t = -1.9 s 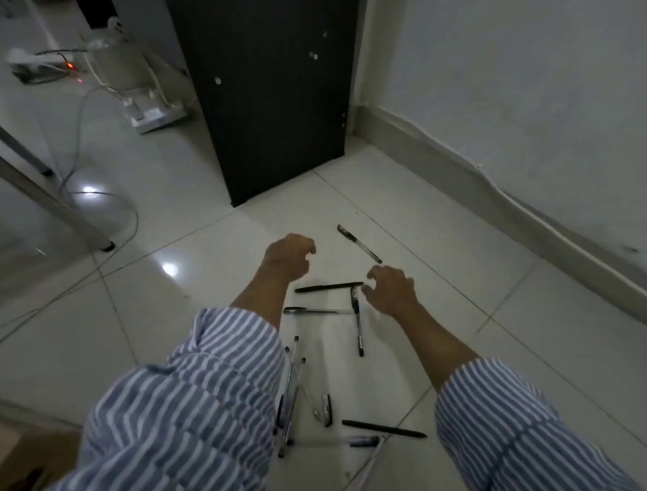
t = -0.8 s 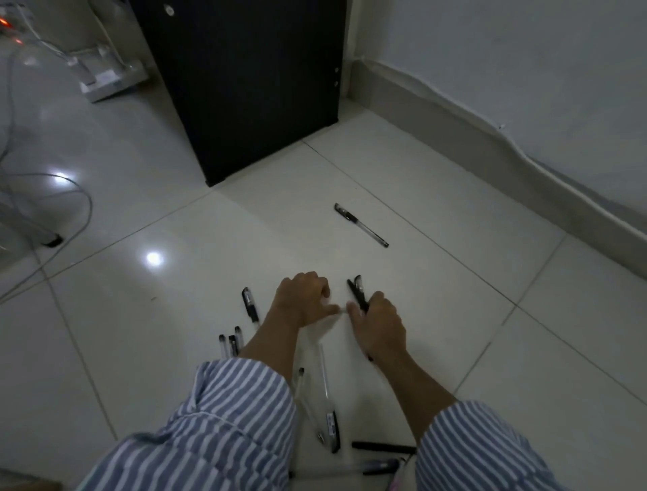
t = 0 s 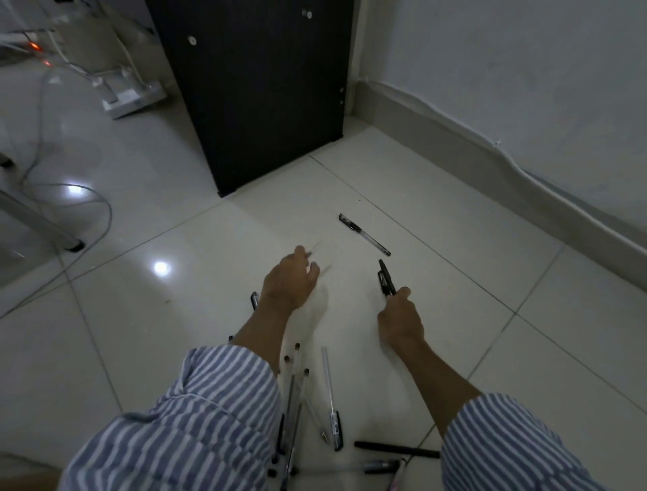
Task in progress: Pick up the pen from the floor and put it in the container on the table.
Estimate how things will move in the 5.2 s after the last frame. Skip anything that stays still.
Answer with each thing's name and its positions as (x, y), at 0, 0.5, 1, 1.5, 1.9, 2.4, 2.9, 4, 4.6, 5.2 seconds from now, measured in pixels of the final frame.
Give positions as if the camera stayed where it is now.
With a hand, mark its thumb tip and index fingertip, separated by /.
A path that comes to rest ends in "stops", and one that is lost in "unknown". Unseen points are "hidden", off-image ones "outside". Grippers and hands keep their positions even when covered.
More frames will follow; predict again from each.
first bunch of black pens: (390, 293) (385, 299) (388, 305) (390, 273) (377, 255) outside hidden outside outside outside
bunch of clear pens with black caps: (299, 263) (260, 306) (279, 277) (321, 256) (329, 247) outside hidden hidden outside outside
left hand: (314, 259)/(304, 262) (271, 317)/(253, 309) (279, 268)/(273, 283) (338, 240)/(340, 245) (347, 241)/(347, 235) outside unknown
right hand: (390, 305)/(398, 299) (376, 295)/(390, 306) (374, 291)/(377, 295) (376, 261)/(371, 261) (366, 243)/(358, 245) outside unknown

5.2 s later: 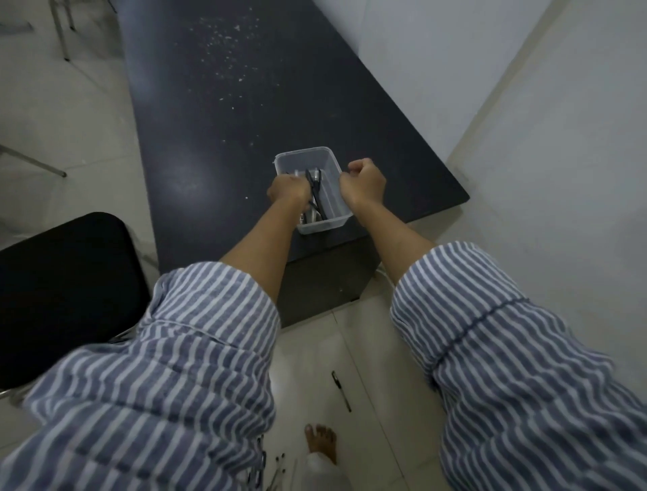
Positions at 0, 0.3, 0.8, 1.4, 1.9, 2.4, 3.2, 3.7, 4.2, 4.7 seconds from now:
clear gel pens with black grips: (342, 391) (342, 391) (342, 391) (342, 391) (342, 391) (340, 393) (330, 408) (313, 427) (309, 440) (298, 456)
bunch of clear pens with black ends: hidden hidden hidden hidden hidden hidden (273, 480) (273, 480) (273, 478) (271, 458)
left hand: (298, 177)/(299, 185) (303, 228)/(303, 230) (306, 397)/(297, 365) (323, 420)/(320, 393) (312, 416)/(310, 398) (299, 414)/(302, 402) (285, 442)/(281, 438) (287, 465)/(277, 453) (280, 460)/(277, 451) (278, 451)/(274, 441)
right hand: (343, 172)/(347, 166) (319, 249)/(347, 228) (328, 405)/(363, 371) (340, 422)/(360, 394) (335, 420)/(350, 402) (341, 408)/(346, 398) (329, 423)/(333, 415) (309, 442)/(315, 433) (304, 455)/(308, 450) (289, 469)/(297, 469)

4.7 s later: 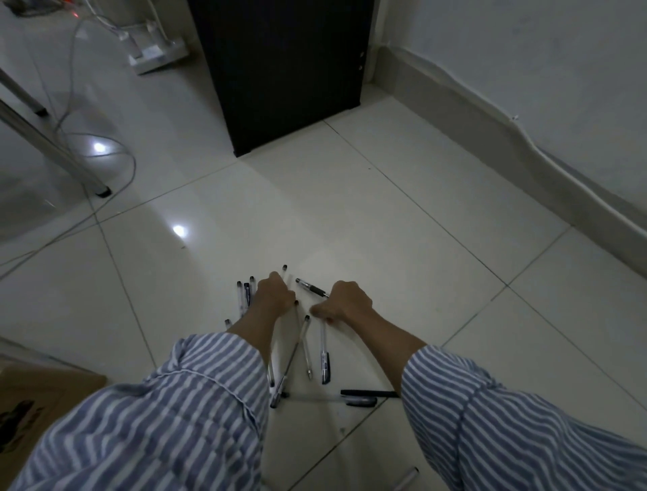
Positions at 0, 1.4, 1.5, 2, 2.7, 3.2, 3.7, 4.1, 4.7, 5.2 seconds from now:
clear gel pens with black grips: (326, 295) (343, 267) (343, 267) (345, 269) (339, 253) (338, 230) (333, 224) (345, 216) (383, 115) outside
bunch of clear pens with black ends: (276, 299) (281, 312) (282, 313) (283, 310) (295, 271) (297, 239) (305, 231) (297, 201) (309, 102) hidden
left hand: (287, 290)/(276, 284) (307, 325)/(282, 301) (310, 327)/(283, 303) (299, 306)/(282, 299) (300, 245)/(305, 256) (307, 227)/(306, 232) (328, 217)/(315, 226) (317, 189)/(313, 192) (329, 109)/(332, 97) unknown
right hand: (314, 311)/(328, 312) (336, 257)/(340, 257) (335, 257)/(338, 258) (337, 260)/(341, 262) (330, 238)/(330, 240) (336, 234)/(327, 231) (328, 232)/(318, 224) (345, 224)/(338, 220) (382, 119)/(378, 102) unknown

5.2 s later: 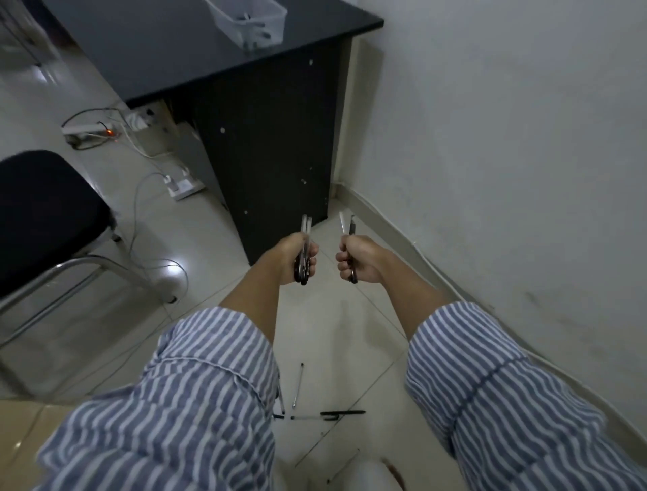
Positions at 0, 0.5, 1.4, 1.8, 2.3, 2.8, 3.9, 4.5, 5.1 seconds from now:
clear gel pens with black grips: (349, 249) (322, 152) (283, 5) outside (254, 9) (254, 9) hidden hidden hidden
bunch of clear pens with black ends: (303, 250) (261, 149) (241, 14) outside (242, 18) (242, 18) hidden hidden hidden
left hand: (306, 241)/(318, 249) (263, 138)/(274, 136) outside/(260, 3) outside outside/(240, 5) outside (269, 153)/(258, 157) (305, 233)/(286, 221) (304, 317)/(295, 304)
right hand: (346, 247)/(342, 249) (316, 153)/(310, 143) (282, 7)/outside outside outside/(246, 4) outside (314, 112)/(337, 124) (362, 233)/(375, 207) (318, 317)/(325, 296)

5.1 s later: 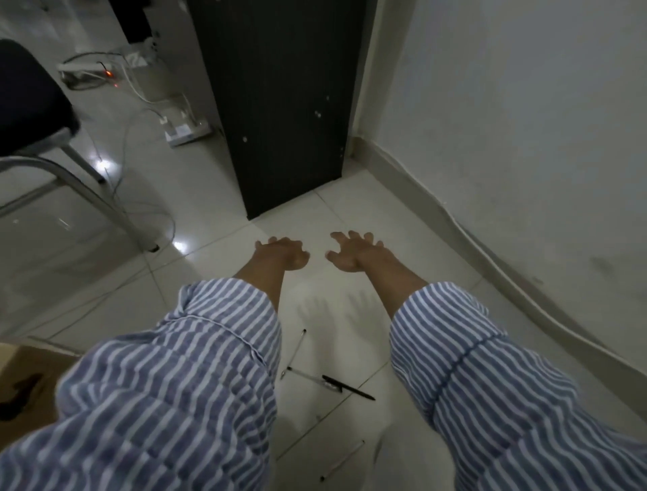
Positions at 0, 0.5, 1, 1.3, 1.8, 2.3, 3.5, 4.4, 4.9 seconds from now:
bunch of clear capped pens: hidden hidden hidden (268, 360) (269, 358) (286, 342) (275, 329) (303, 316) (320, 307)
bunch of clear capped pens: hidden hidden (258, 344) (258, 344) (258, 344) (260, 342) (263, 332) (260, 309) (287, 307)
left hand: (306, 252)/(296, 240) (299, 306)/(289, 291) (262, 331)/(263, 322) (247, 333)/(241, 332) (258, 330)/(245, 330) (264, 330)/(252, 330) (266, 324)/(254, 325) (261, 299)/(258, 299) (292, 303)/(293, 308)
right hand: (325, 252)/(336, 232) (327, 312)/(330, 293) (325, 339)/(317, 333) (293, 339)/(283, 333) (268, 337)/(275, 332) (276, 323)/(287, 321) (274, 315)/(277, 322) (299, 301)/(297, 305) (312, 295)/(311, 295)

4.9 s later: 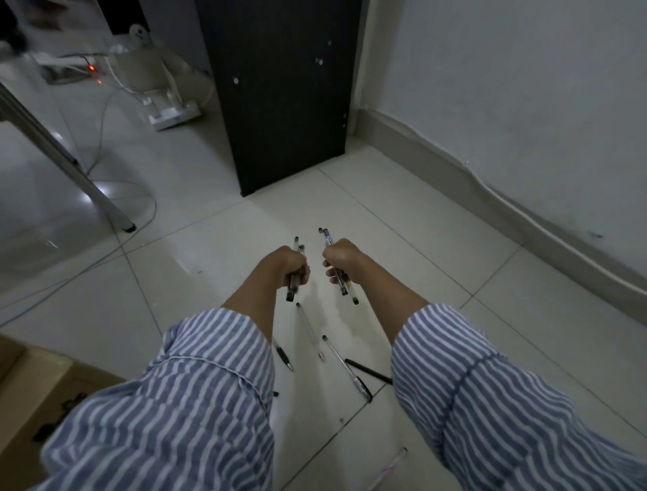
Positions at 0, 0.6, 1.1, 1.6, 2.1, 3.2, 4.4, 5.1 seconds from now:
bunch of clear capped pens: (338, 265) (406, 36) hidden hidden outside outside hidden hidden
bunch of clear capped pens: (295, 269) (325, 29) hidden hidden outside outside hidden hidden
left hand: (302, 263)/(304, 265) (349, 4)/outside unknown
right hand: (327, 252)/(324, 256) (383, 27)/(368, 45) unknown

